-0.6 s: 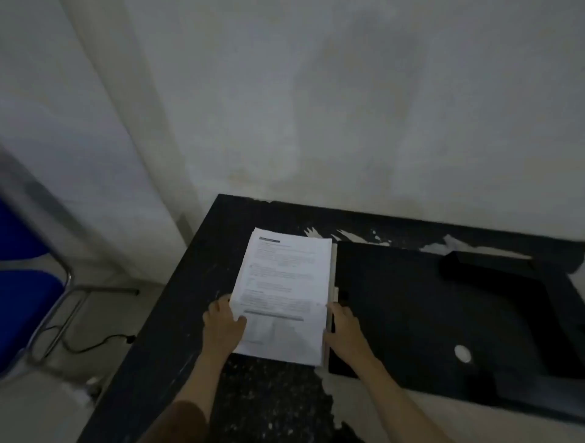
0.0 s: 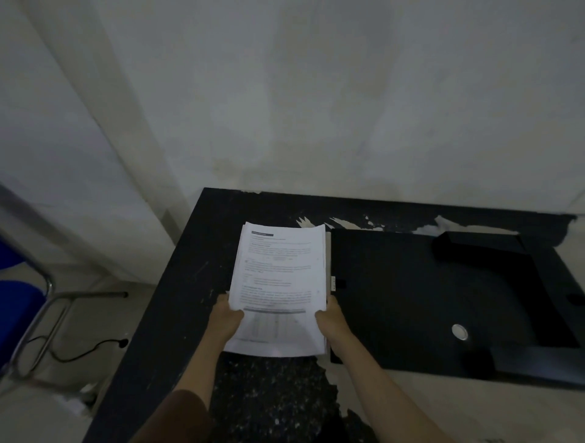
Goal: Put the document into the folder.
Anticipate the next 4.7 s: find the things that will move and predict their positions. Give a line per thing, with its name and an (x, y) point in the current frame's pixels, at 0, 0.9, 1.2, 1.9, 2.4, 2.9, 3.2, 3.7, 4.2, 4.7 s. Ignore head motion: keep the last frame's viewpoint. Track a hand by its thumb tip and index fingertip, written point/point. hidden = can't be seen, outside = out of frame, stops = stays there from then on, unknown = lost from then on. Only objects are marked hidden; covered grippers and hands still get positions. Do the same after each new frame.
stack of white printed papers: (280, 287) (405, 293) (421, 296) (439, 297) (454, 300) (477, 299) (499, 304) (538, 302) (546, 301) (552, 303)
black box folder with white label: (462, 306) (462, 306) (462, 306) (462, 306) (462, 306) (462, 306) (444, 305) (412, 297) (404, 298) (404, 298)
left hand: (240, 312)/(245, 301) (358, 310)/(357, 290) (368, 314)/(361, 293) (386, 319)/(373, 299) (392, 317)/(381, 298) (411, 316)/(396, 288) (418, 327)/(416, 286) (455, 331)/(447, 289) (466, 316)/(454, 299) (470, 310)/(436, 287)
right hand: (311, 312)/(308, 296) (450, 330)/(435, 313) (479, 326)/(466, 306) (518, 384)/(493, 345) (496, 373)/(481, 340) (545, 337)/(572, 316) (545, 341)/(575, 320) (539, 338)/(565, 317) (529, 334)/(549, 311) (529, 335)/(547, 311)

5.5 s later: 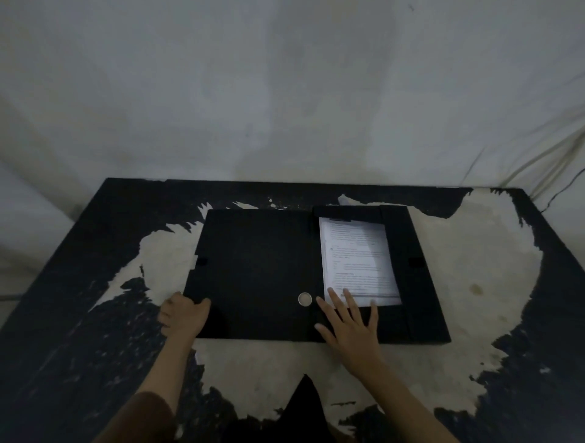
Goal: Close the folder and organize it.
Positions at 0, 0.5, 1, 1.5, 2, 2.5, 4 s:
black box folder with white label: (315, 272) (312, 267) (370, 265) (376, 263) (354, 266) (303, 264) (301, 265)
left hand: (208, 300)/(178, 294) (193, 269)/(194, 251) (366, 269)/(372, 227) (349, 299)/(337, 263) (324, 295)/(312, 255) (275, 296)/(262, 258) (280, 293)/(256, 259)
right hand: (321, 317)/(325, 310) (319, 315)/(319, 291) (375, 196)/(369, 189) (430, 257)/(427, 240) (401, 275)/(404, 259) (351, 268)/(355, 245) (329, 279)/(353, 251)

